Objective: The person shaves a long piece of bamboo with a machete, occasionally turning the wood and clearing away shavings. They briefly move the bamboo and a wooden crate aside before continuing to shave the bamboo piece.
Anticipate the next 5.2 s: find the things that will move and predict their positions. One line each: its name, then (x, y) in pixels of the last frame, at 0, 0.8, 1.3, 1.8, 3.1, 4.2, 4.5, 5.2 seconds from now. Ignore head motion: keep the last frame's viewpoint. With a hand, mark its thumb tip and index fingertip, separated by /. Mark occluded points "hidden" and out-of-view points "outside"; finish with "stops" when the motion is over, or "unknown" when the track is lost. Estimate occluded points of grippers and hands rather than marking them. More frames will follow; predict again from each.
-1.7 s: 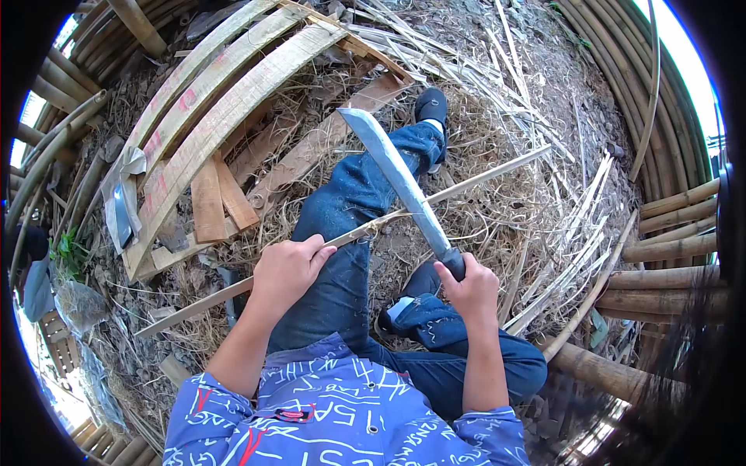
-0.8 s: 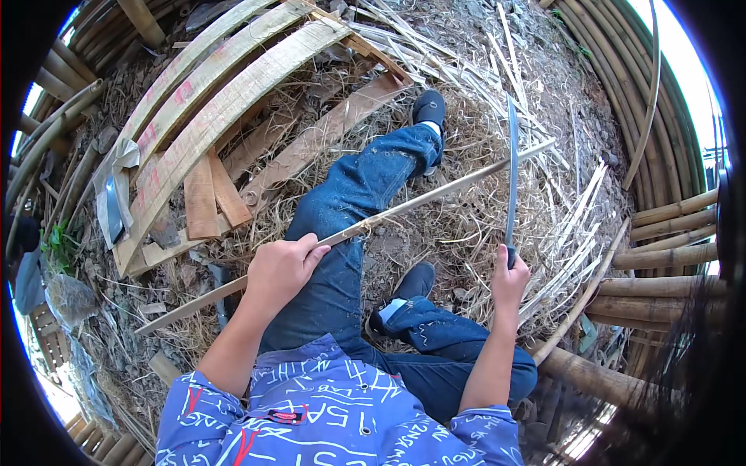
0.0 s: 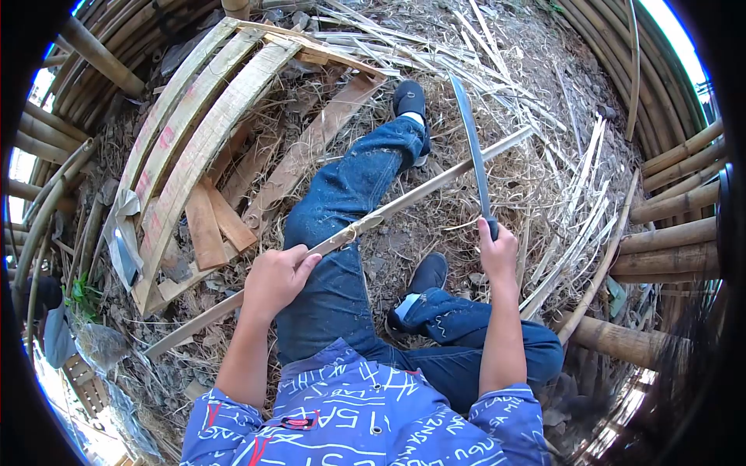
machete with black handle: (478, 161) (474, 148) (351, 178) (429, 151) (432, 189) (429, 250) (445, 217) (432, 162)
long bamboo strip: (347, 233) (350, 226) (345, 210) (350, 211) (342, 224) (317, 277) (347, 269) (362, 229)
left hand: (316, 253)/(300, 262) (314, 251)/(295, 263) (306, 248)/(292, 260) (310, 248)/(292, 259) (314, 251)/(302, 256) (288, 338)/(280, 332) (308, 328)/(303, 325) (339, 260)/(330, 267)
right hand: (478, 216)/(482, 231) (477, 206)/(481, 222) (402, 242)/(429, 241) (440, 225)/(446, 237) (418, 260)/(421, 273) (427, 347)/(443, 334) (444, 338)/(463, 326) (437, 243)/(453, 255)

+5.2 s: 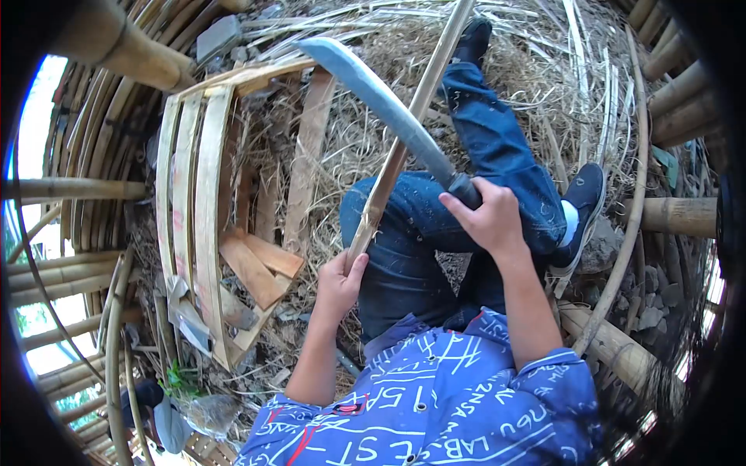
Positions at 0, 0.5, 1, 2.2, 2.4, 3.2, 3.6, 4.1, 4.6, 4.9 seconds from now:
machete with black handle: (399, 118) (402, 115) (389, 128) (375, 172) (450, 88) (425, 106) (507, 60) (406, 135) (546, 39) (535, 72)
long bamboo strip: (373, 212) (378, 209) (368, 219) (383, 234) (385, 232) (389, 227) (389, 233) (392, 228) (401, 219) (397, 210)
left hand: (363, 251)/(360, 260) (368, 244)/(360, 255) (362, 258)/(356, 263) (369, 270)/(360, 276) (369, 269)/(357, 278) (372, 271)/(359, 280) (370, 269)/(357, 274) (369, 269)/(356, 276) (367, 266)/(352, 275) (368, 262)/(360, 271)
right hand: (443, 194)/(470, 197) (437, 185)/(461, 188) (435, 197)/(459, 198) (446, 208)/(477, 192) (490, 147)/(508, 154) (482, 158)/(507, 159) (533, 109)/(545, 129) (474, 187)/(503, 181) (574, 92)/(586, 114) (559, 118)/(567, 145)

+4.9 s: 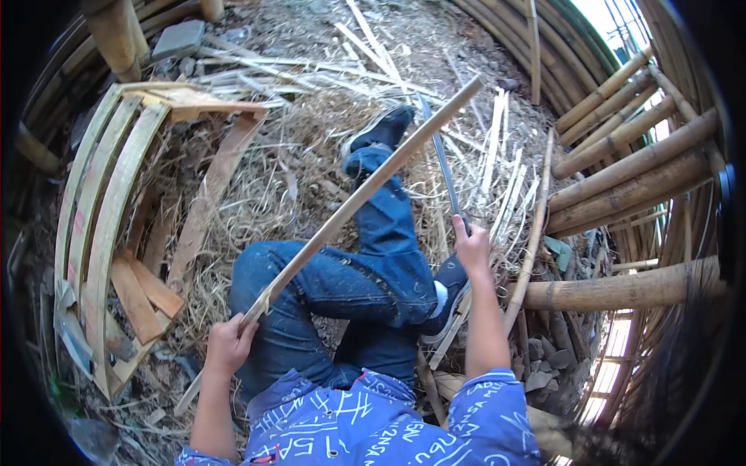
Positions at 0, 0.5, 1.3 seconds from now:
machete with black handle: (444, 169) (449, 207) (274, 227)
long bamboo strip: (287, 275) (279, 276) (269, 286)
right hand: (455, 213)/(457, 237) (422, 259)/(404, 271) (334, 275)/(364, 264)

